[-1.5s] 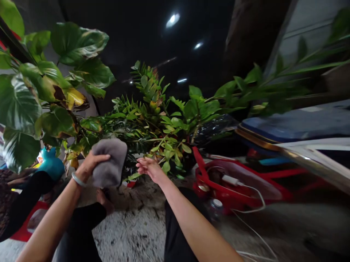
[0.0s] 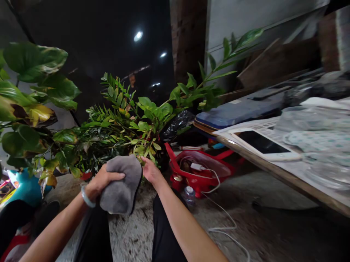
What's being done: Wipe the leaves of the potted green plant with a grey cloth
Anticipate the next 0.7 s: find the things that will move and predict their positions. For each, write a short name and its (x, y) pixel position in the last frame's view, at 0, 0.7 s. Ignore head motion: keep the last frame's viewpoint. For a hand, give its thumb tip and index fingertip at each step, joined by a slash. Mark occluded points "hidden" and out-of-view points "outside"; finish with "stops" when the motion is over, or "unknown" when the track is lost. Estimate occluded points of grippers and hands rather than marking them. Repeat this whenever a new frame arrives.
grey cloth with yellow underside: (121, 185) (111, 176)
left hand: (126, 171)/(124, 160) (112, 171)/(113, 158)

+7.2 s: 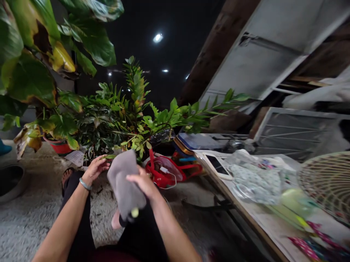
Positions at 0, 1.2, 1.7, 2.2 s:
grey cloth with yellow underside: (126, 184) (122, 195) (118, 187) (130, 163)
right hand: (133, 175)/(131, 168) (127, 182)/(126, 177) (125, 174)/(125, 172) (135, 160)/(135, 156)

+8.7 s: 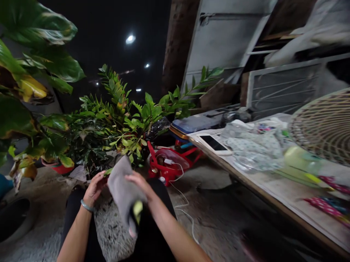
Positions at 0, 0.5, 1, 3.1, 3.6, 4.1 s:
grey cloth with yellow underside: (126, 191) (126, 180) hidden (98, 193) (98, 194) (95, 202)
left hand: (105, 176)/(106, 172) (106, 176)/(107, 173) (105, 176)/(106, 173) (86, 159)/(86, 157) (84, 163)/(87, 161) (86, 167)/(90, 164)
right hand: (130, 176)/(130, 173) (129, 168)/(130, 165) unknown

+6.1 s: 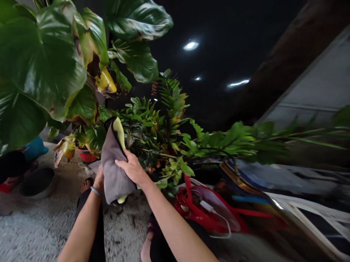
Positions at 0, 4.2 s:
grey cloth with yellow underside: (115, 162) outside
left hand: (111, 161)/(114, 163) (139, 186)/(137, 183)
right hand: (117, 166)/(112, 157) (182, 245)/(175, 234)

